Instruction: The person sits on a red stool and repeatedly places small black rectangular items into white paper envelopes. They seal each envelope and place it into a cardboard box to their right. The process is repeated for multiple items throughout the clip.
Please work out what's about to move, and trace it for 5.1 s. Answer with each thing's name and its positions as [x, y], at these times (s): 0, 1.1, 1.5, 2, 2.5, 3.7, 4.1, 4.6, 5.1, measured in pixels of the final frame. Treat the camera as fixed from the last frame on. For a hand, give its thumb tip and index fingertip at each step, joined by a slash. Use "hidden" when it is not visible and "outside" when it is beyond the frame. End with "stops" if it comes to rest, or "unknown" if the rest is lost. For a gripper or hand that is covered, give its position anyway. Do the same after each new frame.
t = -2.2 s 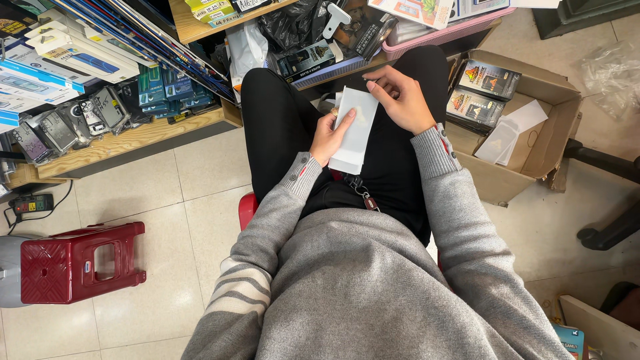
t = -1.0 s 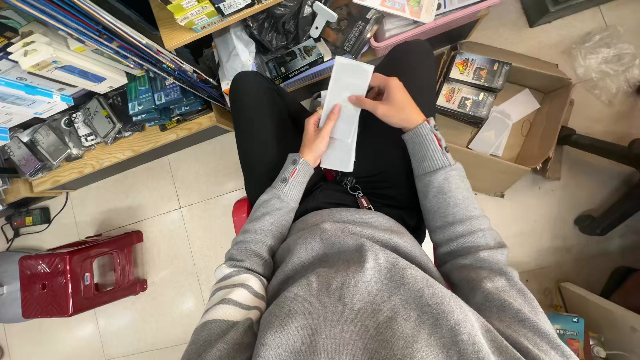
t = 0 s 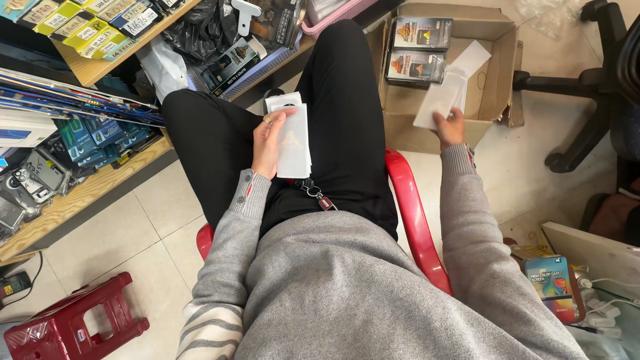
stack of white paper sleeves: [292, 140] [290, 139] [281, 136] [279, 139] [279, 138] [283, 149] stops
white paper sleeve: [293, 141] [291, 140] [283, 136] [283, 138] [285, 137] [286, 122] [286, 123] [290, 123] [293, 123]
left hand: [285, 115]/[295, 112] [289, 120]/[288, 109] [284, 117]/[265, 94] [283, 119]/[265, 94] [283, 120]/[265, 97] [287, 116]/[287, 114] [287, 117]/[287, 114] [293, 119]/[292, 114] [294, 122]/[293, 115]
right hand: [432, 111]/[444, 105] [376, 34]/[373, 33] [283, 103]/[281, 97] [286, 102]/[284, 97] [288, 102]/[289, 100] [295, 81]/[295, 80] [294, 84]/[295, 82] [296, 84]/[298, 82] [299, 84]/[299, 85]

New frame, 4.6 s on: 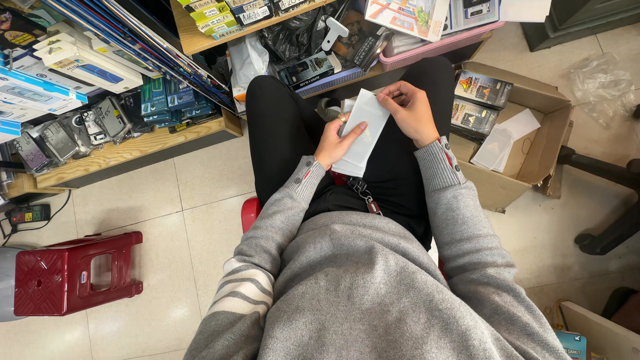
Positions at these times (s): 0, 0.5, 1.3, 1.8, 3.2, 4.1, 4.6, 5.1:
black screen protector with gold logo: hidden hidden hidden hidden hidden [386, 96] [405, 79] [387, 91]
left hand: [370, 123]/[368, 120] [371, 126]/[369, 121] [371, 127]/[369, 122] [373, 129]/[370, 123] [373, 130]/[370, 126] [364, 124]/[368, 127] [362, 124]/[366, 122] [359, 120]/[357, 137]
right hand: [380, 95]/[381, 94] [381, 96]/[380, 97] [381, 94]/[379, 97] [383, 91]/[381, 93] [381, 94]/[380, 97] [402, 75]/[401, 82] [441, 61]/[436, 63] [414, 69]/[409, 73]

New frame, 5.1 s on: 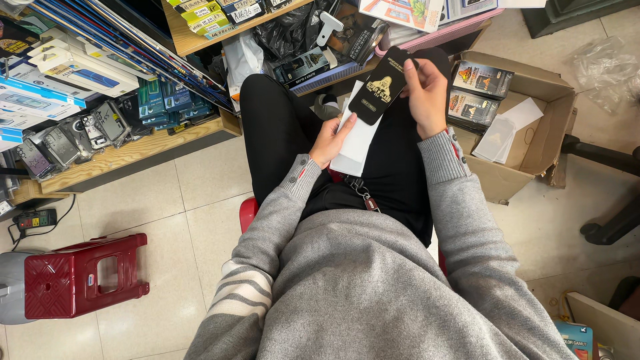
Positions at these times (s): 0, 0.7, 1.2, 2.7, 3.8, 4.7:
white paper sleeve: [358, 127] [346, 122] [354, 128] [349, 126] [354, 130] [353, 129]
black screen protector with gold logo: [381, 86] [356, 77] [370, 87] [362, 79] [371, 87] [370, 86]
left hand: [354, 117]/[353, 134] [344, 107]/[348, 121] [357, 110]/[358, 124] [345, 110]/[354, 114] [354, 113]/[355, 126] [349, 114]/[357, 117]
right hand: [408, 62]/[403, 67] [349, 111]/[339, 89] [383, 74]/[386, 38] [377, 86]/[369, 61] [386, 78]/[385, 49] [383, 79]/[385, 47]

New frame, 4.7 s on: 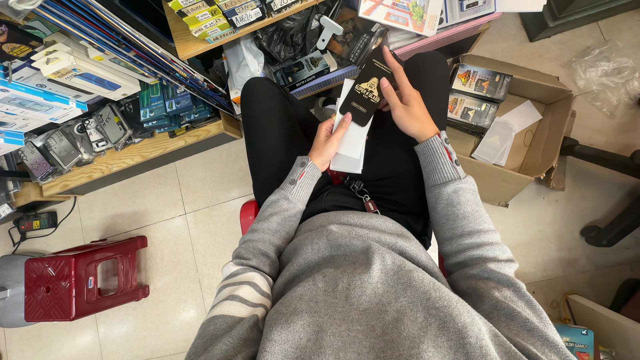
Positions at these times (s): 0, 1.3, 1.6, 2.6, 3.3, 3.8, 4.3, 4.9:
black screen protector with gold logo: [369, 88] [354, 80] [351, 78] [374, 97] [392, 67] [391, 67] [379, 79] [360, 103]
left hand: [349, 116]/[357, 119] [341, 109]/[345, 123] [339, 108]/[343, 122] [361, 126]/[355, 133] [351, 118]/[359, 119] [352, 117]/[359, 120] [349, 115]/[358, 118] [353, 110]/[360, 123]
right hand: [382, 81]/[384, 50] [357, 125]/[345, 102] [355, 124]/[342, 116] [382, 87]/[387, 78] [407, 64]/[418, 62] [405, 65]/[418, 60] [392, 72]/[402, 68] [370, 98]/[370, 82]

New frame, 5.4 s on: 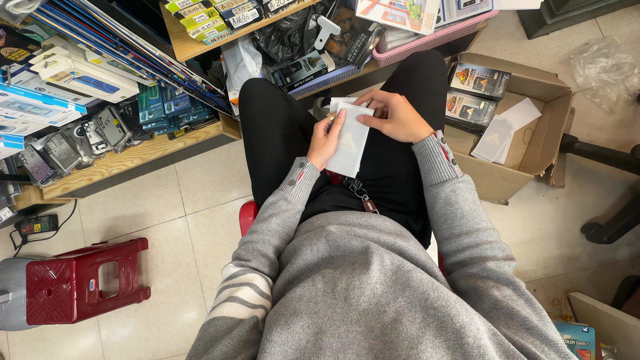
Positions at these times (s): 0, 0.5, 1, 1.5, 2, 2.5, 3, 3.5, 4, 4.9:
stack of white paper sleeves: [347, 143] [347, 143] [351, 132] [362, 133] [362, 133] [349, 136] [344, 133] [345, 134] [347, 139] [347, 149]
white paper sleeve: [350, 139] [356, 107] [419, 55] [508, 147] [504, 145] stops
left hand: [348, 109]/[355, 121] [354, 111]/[358, 113] [345, 107]/[359, 113] [362, 112]/[376, 116] [363, 115]/[376, 117] [350, 123]/[354, 114] [354, 121]/[346, 103] [355, 122]/[345, 102] [359, 123]/[343, 93] [355, 126]/[357, 119]
right hand: [360, 119]/[356, 105] [366, 111]/[368, 104] [425, 76]/[426, 72] [506, 153]/[508, 155] [521, 152]/[527, 156] [463, 64]/[461, 62] [361, 105]/[359, 99] [358, 104]/[360, 107] [361, 101]/[361, 102] [384, 74]/[395, 84]

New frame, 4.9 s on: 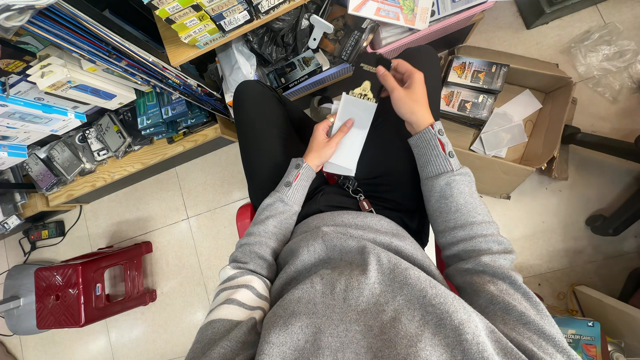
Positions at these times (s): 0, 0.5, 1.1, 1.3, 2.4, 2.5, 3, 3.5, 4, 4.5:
white paper sleeve: [351, 131] [345, 128] [346, 131] [343, 129] [341, 129] [338, 127] [339, 129] [341, 129] [345, 134] [336, 128]
black screen protector with gold logo: [365, 88] [385, 66] [362, 86] [354, 82] [353, 80] [346, 78] [348, 80] [350, 80] [364, 91] [341, 76]
left hand: [350, 123]/[353, 116] [344, 118]/[344, 132] [346, 119]/[351, 121] [341, 116]/[347, 121] [343, 113]/[345, 125] [339, 110]/[342, 122] [338, 113]/[345, 118] [337, 114]/[341, 124] [346, 120]/[352, 125] [336, 109]/[339, 120]
right hand: [378, 69]/[388, 80] [411, 48]/[407, 58] [381, 64]/[383, 50] [362, 80]/[362, 49] [346, 98]/[333, 77] [339, 109]/[325, 92] [364, 84]/[352, 62] [347, 115]/[333, 92] [372, 73]/[372, 42] [342, 115]/[329, 107]

